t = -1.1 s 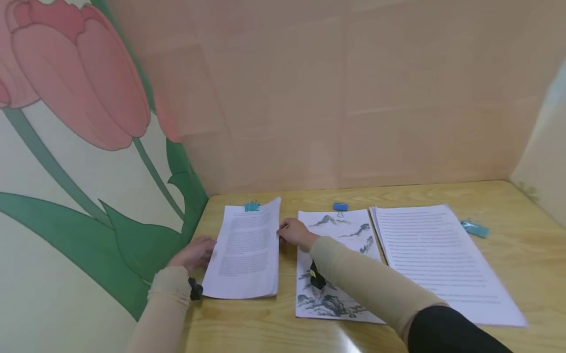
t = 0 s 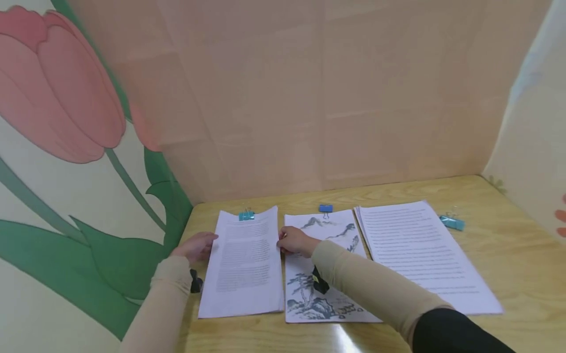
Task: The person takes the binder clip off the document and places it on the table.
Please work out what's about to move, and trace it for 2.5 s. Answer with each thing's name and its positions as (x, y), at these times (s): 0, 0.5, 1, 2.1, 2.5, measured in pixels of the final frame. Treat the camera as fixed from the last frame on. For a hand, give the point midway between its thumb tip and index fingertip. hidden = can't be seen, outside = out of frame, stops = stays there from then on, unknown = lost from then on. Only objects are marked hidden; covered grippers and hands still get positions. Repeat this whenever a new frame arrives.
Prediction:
left hand: (226, 238) (224, 231) (224, 229) stops
right hand: (289, 245) (290, 249) (290, 252) (278, 213) (269, 204)

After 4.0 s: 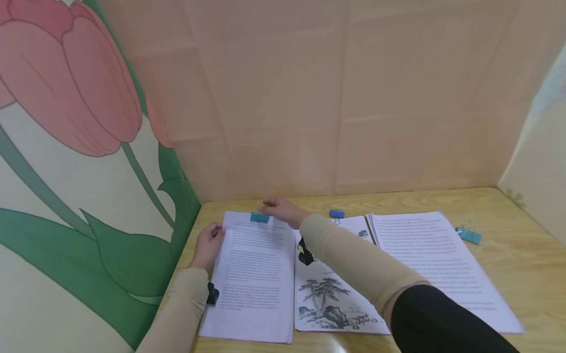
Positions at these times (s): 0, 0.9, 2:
teal binder clip: hidden (258, 217) (268, 202)

